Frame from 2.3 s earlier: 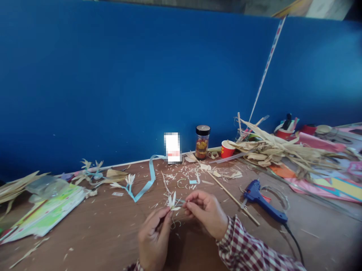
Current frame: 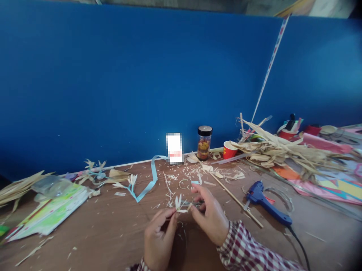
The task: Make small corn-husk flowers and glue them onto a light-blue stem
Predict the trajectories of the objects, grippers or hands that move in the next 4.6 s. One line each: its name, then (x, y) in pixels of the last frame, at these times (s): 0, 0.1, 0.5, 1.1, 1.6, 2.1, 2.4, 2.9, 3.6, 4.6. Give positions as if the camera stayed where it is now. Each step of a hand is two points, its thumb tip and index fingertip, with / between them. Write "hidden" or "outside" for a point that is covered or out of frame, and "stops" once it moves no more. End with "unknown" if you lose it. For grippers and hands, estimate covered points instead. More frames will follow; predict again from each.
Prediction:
small corn-husk flower: (179, 205) (178, 205) (178, 203) (181, 206) (166, 196) (168, 197) (167, 197) (163, 196) (167, 197) (179, 206)
left hand: (175, 217)/(178, 211) (176, 216)/(178, 211) (176, 214)/(178, 209) (179, 215)/(181, 213) (167, 205)/(168, 202) (167, 205)/(169, 203) (166, 205)/(168, 203) (165, 204)/(166, 203) (172, 207)/(170, 203) (178, 214)/(177, 210)
right hand: (194, 208)/(191, 187) (191, 211)/(190, 190) (191, 205)/(188, 200) (185, 211)/(184, 213) (209, 179)/(208, 183) (175, 212)/(174, 200) (174, 213)/(175, 216) (212, 149)/(207, 151) (191, 188)/(185, 182) (182, 200)/(181, 211)

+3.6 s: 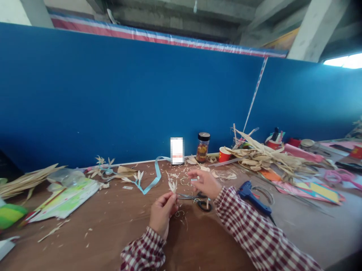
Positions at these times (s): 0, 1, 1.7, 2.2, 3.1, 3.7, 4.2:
small corn-husk flower: (173, 187) (183, 194) (167, 185) (161, 183) (165, 183) (170, 186) (173, 188)
left hand: (177, 195)/(175, 193) (182, 200)/(181, 198) (170, 192)/(170, 190) (162, 190)/(165, 185) (166, 193)/(168, 188) (170, 196)/(173, 191) (176, 195)/(176, 193)
right hand: (193, 181)/(188, 176) (186, 188)/(185, 197) (204, 173)/(192, 175) (213, 166)/(205, 169) (271, 184)/(270, 180) (222, 206)/(218, 199) (189, 200)/(186, 195)

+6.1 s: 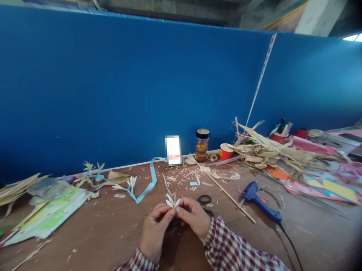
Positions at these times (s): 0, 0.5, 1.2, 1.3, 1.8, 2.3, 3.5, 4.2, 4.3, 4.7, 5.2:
left hand: (174, 212)/(175, 210) (176, 214)/(177, 213) (176, 213)/(177, 217) (176, 213)/(177, 216) (175, 212)/(176, 218) (175, 212)/(175, 220) (173, 210)/(175, 216) (175, 211)/(178, 209) (175, 211)/(177, 210) (172, 209)/(175, 207) (175, 211)/(178, 209)

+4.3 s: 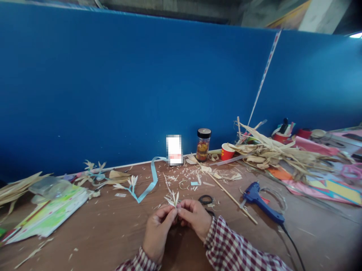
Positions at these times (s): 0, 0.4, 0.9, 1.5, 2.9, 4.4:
small corn-husk flower: (174, 200) (172, 198) (174, 201) (175, 202) (175, 203) (160, 194)
left hand: (176, 211)/(178, 210) (174, 209)/(177, 207) (177, 211)/(179, 209) (177, 211)/(180, 212) (176, 212)/(179, 209) (166, 205)/(165, 200)
right hand: (176, 209)/(177, 212) (175, 210)/(175, 210) (175, 210)/(174, 208) (175, 209)/(174, 209) (175, 210)/(175, 210) (172, 221)/(176, 229)

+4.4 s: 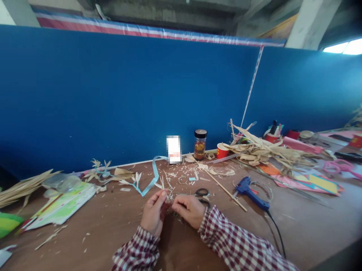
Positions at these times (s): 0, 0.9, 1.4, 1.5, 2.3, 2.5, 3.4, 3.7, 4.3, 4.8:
small corn-husk flower: (162, 185) (158, 185) (156, 186) (157, 186) (170, 189) (172, 189) (168, 187) (172, 188) stops
loose corn-husk petal: hidden hidden hidden (204, 194) (211, 196) stops
left hand: (167, 193)/(167, 190) (163, 192)/(161, 189) (160, 193)/(158, 190) (161, 194)/(159, 190) (169, 196)/(170, 193) (169, 196)/(172, 194) (170, 195)/(171, 192) (174, 197)/(173, 194) stops
right hand: (173, 206)/(176, 213) (273, 207)/(267, 201) unknown

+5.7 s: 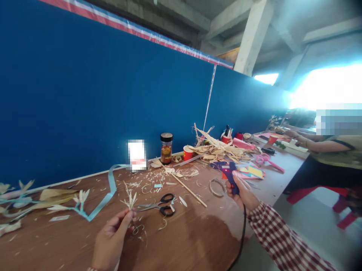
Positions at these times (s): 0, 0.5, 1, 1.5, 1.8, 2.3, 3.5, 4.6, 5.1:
small corn-husk flower: (131, 202) (129, 202) (122, 202) (120, 200) (121, 201) (121, 201) stops
blue hot glue gun: (228, 172) (203, 172) (162, 179) (150, 196) (149, 201) (147, 207) stops
left hand: (133, 214)/(132, 210) (131, 214)/(132, 209) (125, 211)/(127, 207) (122, 209)/(125, 207) (124, 209)/(126, 208) (124, 210)/(128, 208) (126, 210)/(128, 212) stops
right hand: (232, 175)/(231, 181) (205, 179)/(206, 187) (161, 190)/(160, 191) (155, 202)/(148, 207) (156, 205)/(148, 211) (153, 215)/(148, 218) stops

